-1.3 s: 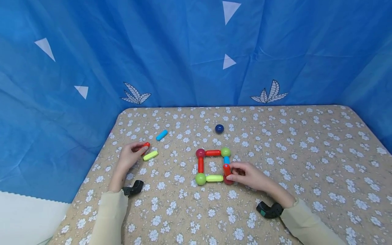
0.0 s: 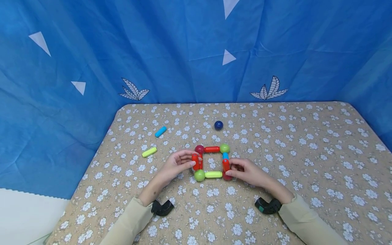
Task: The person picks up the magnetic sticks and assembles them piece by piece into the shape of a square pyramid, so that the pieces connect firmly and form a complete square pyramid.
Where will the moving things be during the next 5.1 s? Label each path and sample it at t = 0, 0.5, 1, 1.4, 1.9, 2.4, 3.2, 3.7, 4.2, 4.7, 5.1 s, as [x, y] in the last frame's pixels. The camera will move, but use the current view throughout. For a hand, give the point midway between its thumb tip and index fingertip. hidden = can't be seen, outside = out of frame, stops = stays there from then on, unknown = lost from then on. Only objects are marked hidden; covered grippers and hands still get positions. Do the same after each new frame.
red magnetic stick: [195, 162] [198, 164] [200, 165] [200, 165] [200, 165] [200, 165] [200, 169] [209, 174] [223, 173] stops
red magnetic stick: [226, 165] [226, 166] [227, 165] [227, 165] [228, 164] [228, 165] [227, 161] [226, 154] [225, 148] stops
left hand: [196, 160] [200, 165] [200, 166] [201, 166] [200, 167] [194, 155] [198, 154] [195, 164] [201, 176] [203, 178] [201, 173]
right hand: [228, 174] [227, 173] [229, 174] [230, 174] [229, 176] [229, 176] [227, 170] [229, 161] [229, 152] stops

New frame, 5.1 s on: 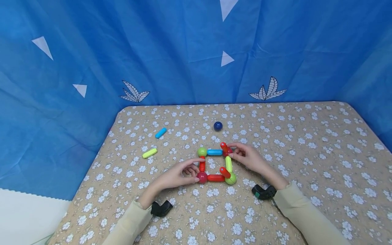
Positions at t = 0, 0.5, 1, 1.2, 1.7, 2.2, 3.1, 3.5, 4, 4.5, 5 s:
yellow-green magnetic stick: [149, 153] [149, 153] [152, 153] [150, 153] [150, 153] [162, 151] [183, 163] [188, 165] [195, 166] [201, 168] [203, 168]
left hand: [201, 173] [177, 156] [149, 147] [151, 150] [152, 151] [163, 149] [189, 159] [193, 161] [196, 161] [201, 165] [205, 167]

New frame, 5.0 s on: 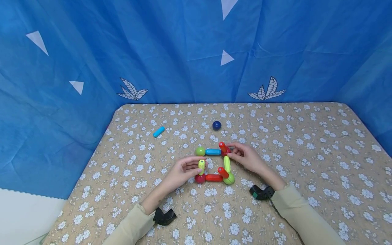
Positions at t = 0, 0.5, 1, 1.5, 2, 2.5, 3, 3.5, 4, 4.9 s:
red magnetic stick: [223, 173] [223, 173] [224, 172] [225, 170] [226, 172] [225, 171] [226, 166] [228, 154] [226, 149] [226, 148]
yellow-green magnetic stick: [202, 167] [201, 167] [202, 167] [203, 167] [202, 168] [202, 168] [206, 175] [218, 172] [222, 170] [223, 170]
red magnetic stick: [222, 147] [222, 147] [222, 147] [222, 147] [222, 147] [222, 148] [213, 146] [205, 146] stops
left hand: [203, 166] [202, 169] [203, 170] [203, 170] [194, 149] [204, 153] [195, 161] [195, 171] [197, 174] [159, 124]
right hand: [227, 152] [231, 154] [222, 177] [224, 177] [226, 182] [226, 182] [228, 171] [231, 157] [228, 150] [229, 150]

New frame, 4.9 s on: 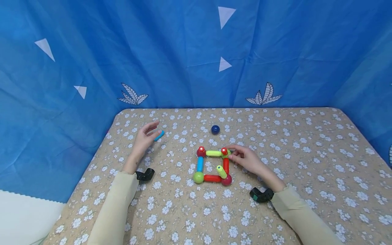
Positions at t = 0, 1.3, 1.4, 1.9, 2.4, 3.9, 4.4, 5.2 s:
light blue magnetic stick: [159, 136] [162, 138] [163, 139] [180, 154] [194, 164] [201, 166] [203, 166] [204, 164]
left hand: [159, 127] [161, 134] [163, 135] [181, 152] [195, 162] [202, 168] [204, 168] [205, 165]
right hand: [227, 153] [227, 153] [227, 153] [227, 153] [227, 153] [223, 172] [222, 172] [219, 169]

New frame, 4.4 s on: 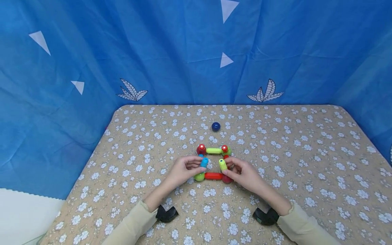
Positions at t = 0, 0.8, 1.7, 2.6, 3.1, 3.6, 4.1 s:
left hand: [204, 166] [206, 163] [206, 162] [199, 150] [203, 149] [205, 151] [206, 152]
right hand: [222, 170] [220, 167] [217, 166] [227, 151] [223, 150] [221, 152] [220, 154]

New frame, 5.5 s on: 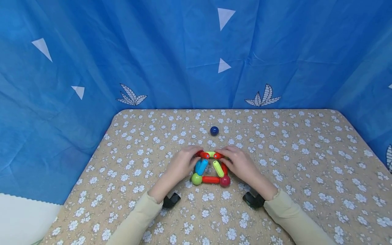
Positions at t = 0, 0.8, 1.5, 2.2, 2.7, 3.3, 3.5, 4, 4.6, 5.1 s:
dark blue magnetic ball: [214, 131] [214, 131] [214, 131] [214, 131] [214, 131] [215, 132] [215, 135] [212, 146] [212, 156] [211, 159]
left hand: [203, 155] [206, 167] stops
right hand: [218, 157] [217, 174] [218, 174] [225, 152] [215, 126] [213, 131] [213, 134] [211, 146] [211, 156] [211, 159]

